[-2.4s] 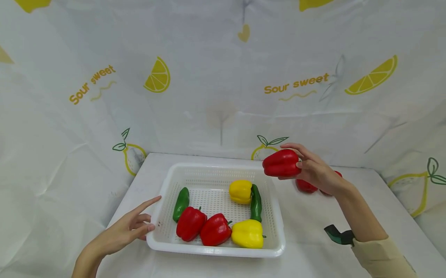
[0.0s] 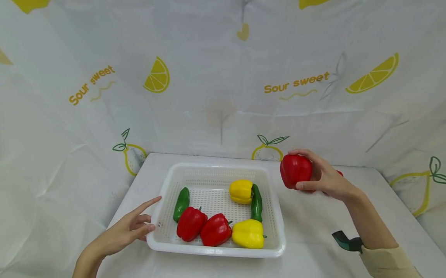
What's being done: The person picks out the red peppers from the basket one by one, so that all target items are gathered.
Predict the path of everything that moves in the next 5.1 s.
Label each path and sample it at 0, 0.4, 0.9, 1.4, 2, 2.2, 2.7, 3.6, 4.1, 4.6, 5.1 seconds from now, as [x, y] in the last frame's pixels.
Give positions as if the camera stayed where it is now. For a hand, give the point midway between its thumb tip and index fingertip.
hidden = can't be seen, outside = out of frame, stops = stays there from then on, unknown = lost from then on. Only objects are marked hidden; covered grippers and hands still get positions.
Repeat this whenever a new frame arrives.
red bell pepper: [295, 171] [302, 172] [327, 168] [349, 169] [361, 176] [359, 178] [356, 182] stops
right hand: [298, 171] [305, 174] [332, 171] [353, 170] [363, 175] [361, 177] [359, 180] [357, 178] [357, 177] [363, 173] [349, 167]

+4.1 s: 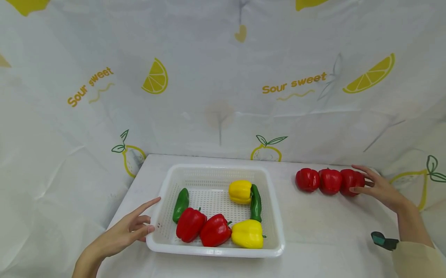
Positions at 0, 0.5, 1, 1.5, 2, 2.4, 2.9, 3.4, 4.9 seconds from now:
right hand: [355, 176] [361, 173] [347, 166] [316, 164] [288, 163] [266, 165] [239, 175] [217, 191] [218, 232]

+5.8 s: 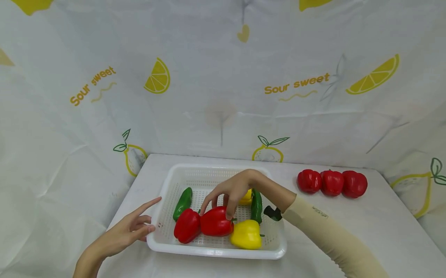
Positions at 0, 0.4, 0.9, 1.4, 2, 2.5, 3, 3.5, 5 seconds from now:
red bell pepper: [217, 222] [222, 210] [230, 201] [237, 194] [249, 186] [256, 183] [261, 180] [263, 175] [295, 178]
right hand: [220, 220] [225, 207] [234, 196] [245, 187] [256, 178] [261, 181] [267, 175] [270, 169] [300, 180]

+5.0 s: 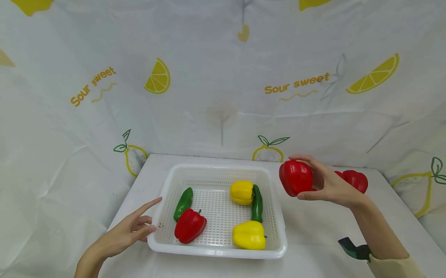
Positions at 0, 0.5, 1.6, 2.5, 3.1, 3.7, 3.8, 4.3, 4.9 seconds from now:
red bell pepper: [295, 178] [309, 188] [314, 204] stops
right hand: [300, 179] [314, 191] [321, 205] [323, 203] [324, 202] [321, 185] [316, 184] [287, 181] [244, 184]

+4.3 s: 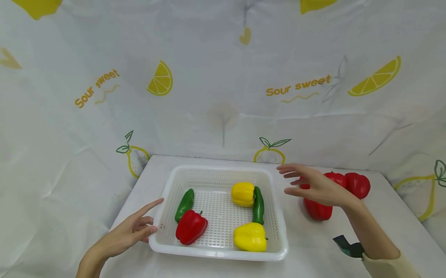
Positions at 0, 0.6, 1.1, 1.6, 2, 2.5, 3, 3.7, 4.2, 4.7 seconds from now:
red bell pepper: [192, 227] [192, 227] [192, 227] [192, 227] [190, 229] [191, 229] [195, 224] [211, 203] [234, 190] [257, 183]
right hand: [288, 183] [246, 186] [211, 196] [197, 212] [196, 223] [196, 226] [201, 222] [217, 198] [241, 183] [267, 181]

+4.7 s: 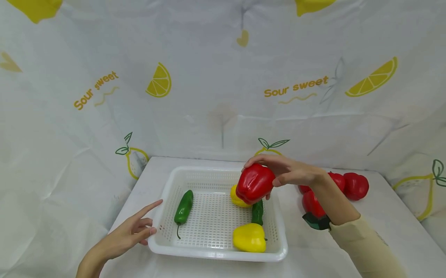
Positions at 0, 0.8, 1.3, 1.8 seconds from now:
red bell pepper: [255, 183] [306, 183] [340, 192] [347, 199]
right hand: [265, 182] [313, 180] [349, 187] [354, 196]

